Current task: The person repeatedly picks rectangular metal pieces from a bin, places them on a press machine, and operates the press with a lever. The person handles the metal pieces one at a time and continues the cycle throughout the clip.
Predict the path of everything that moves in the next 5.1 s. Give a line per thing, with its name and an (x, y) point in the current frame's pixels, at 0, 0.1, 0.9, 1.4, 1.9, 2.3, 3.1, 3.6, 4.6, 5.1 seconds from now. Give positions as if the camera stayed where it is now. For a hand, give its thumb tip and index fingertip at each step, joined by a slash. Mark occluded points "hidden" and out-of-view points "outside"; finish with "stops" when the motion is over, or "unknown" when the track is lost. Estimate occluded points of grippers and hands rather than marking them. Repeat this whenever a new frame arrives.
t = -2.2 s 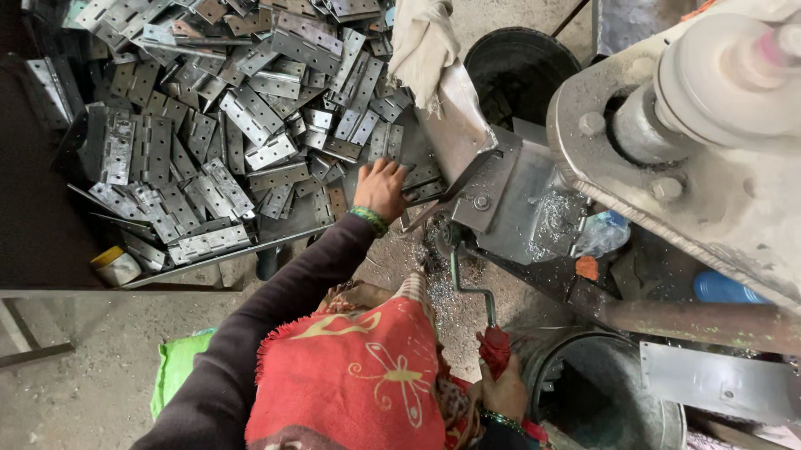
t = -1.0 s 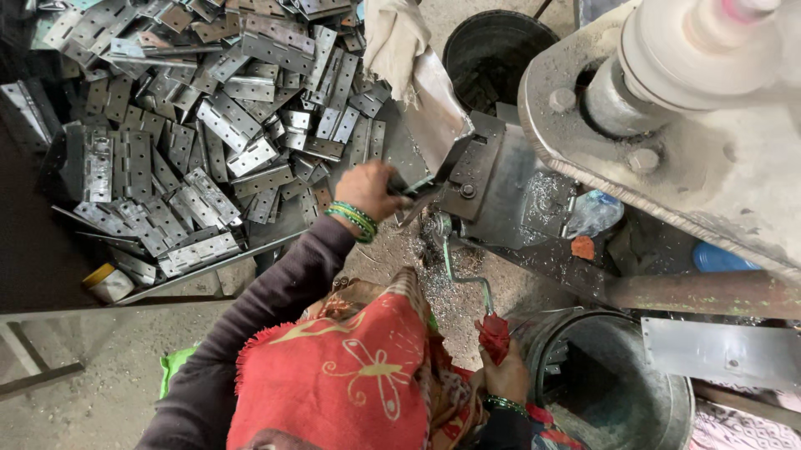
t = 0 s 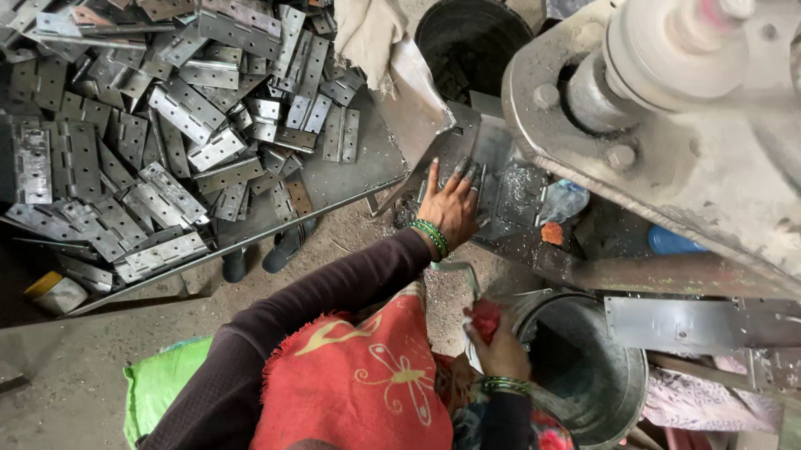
steel butt hinge: (479, 190) (479, 189) (478, 190) (480, 186) (484, 177) (483, 169) (492, 152) (488, 168) (486, 210) (482, 189)
left hand: (479, 222)/(473, 188) (475, 223)/(471, 191) (467, 224)/(464, 202) (463, 216)/(468, 198) (469, 204)/(473, 191) (465, 202)/(471, 184) (477, 177)/(483, 161) (484, 221)/(471, 175) (468, 242)/(478, 216) (469, 215)/(468, 199)
right hand: (465, 325)/(498, 311) (458, 326)/(490, 312) (462, 331)/(494, 312) (459, 330)/(484, 316) (467, 333)/(498, 313) (483, 339)/(508, 320) (475, 339)/(501, 321) (474, 339)/(499, 321) (457, 329)/(482, 317) (468, 332)/(496, 316)

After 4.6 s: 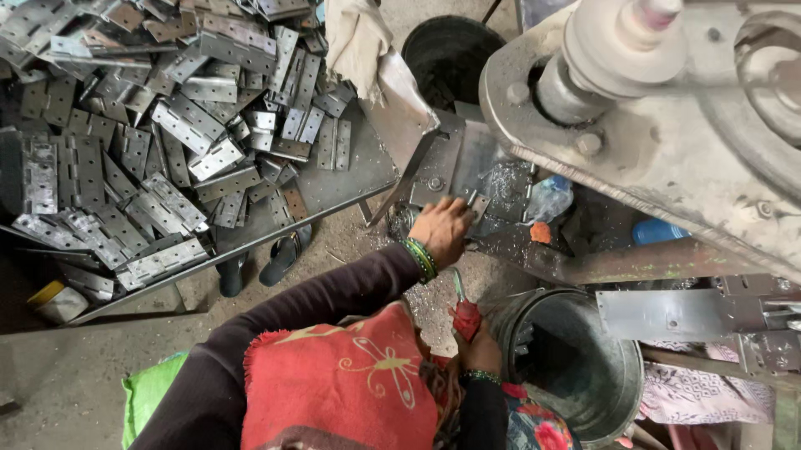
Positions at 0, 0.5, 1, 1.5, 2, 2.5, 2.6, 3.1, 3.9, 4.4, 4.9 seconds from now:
bent metal lever with red cloth-wrapped grip: (466, 315) (477, 314) (482, 311) (478, 314) (467, 318) stops
steel butt hinge: (474, 207) (470, 189) (468, 191) (467, 186) (472, 178) (473, 169) (472, 171) (474, 166) (476, 157) hidden hidden
left hand: (459, 238)/(468, 214) (459, 213)/(457, 200) (453, 217)/(454, 206) (452, 217)/(455, 203) (455, 211)/(459, 195) (451, 202)/(460, 183) (452, 203)/(460, 188) (452, 208)/(459, 192) (456, 211)/(461, 197) (439, 223)/(452, 198) (348, 158)/(334, 131)
right hand: (453, 330)/(478, 317) (464, 331)/(491, 314) (469, 328)/(499, 315) (467, 333)/(496, 319) (457, 332)/(484, 320) (457, 331)/(482, 321) (457, 332)/(483, 321) (458, 333)/(482, 316) (457, 333)/(480, 318) (455, 331)/(476, 315) (455, 331)/(475, 313)

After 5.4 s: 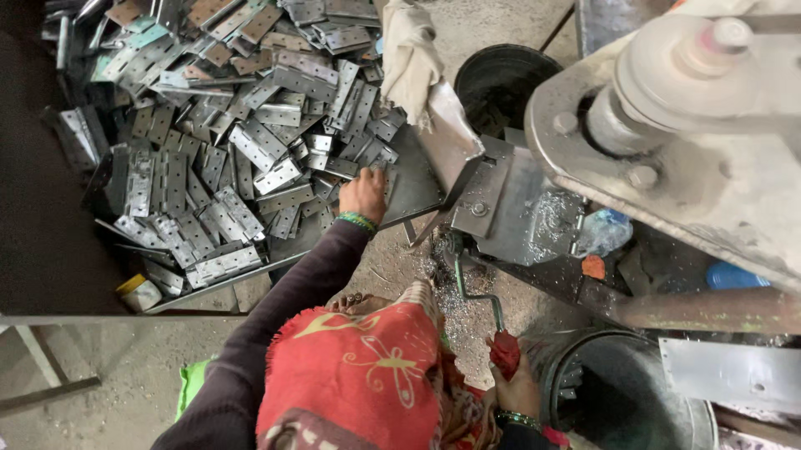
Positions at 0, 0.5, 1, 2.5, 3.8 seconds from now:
steel butt hinge: (384, 184) (387, 190) (391, 196) (440, 218) (507, 215)
left hand: (378, 188)/(376, 173) (394, 187)/(385, 164) (383, 206)/(386, 183) (429, 215)/(427, 205) (501, 251)/(503, 219)

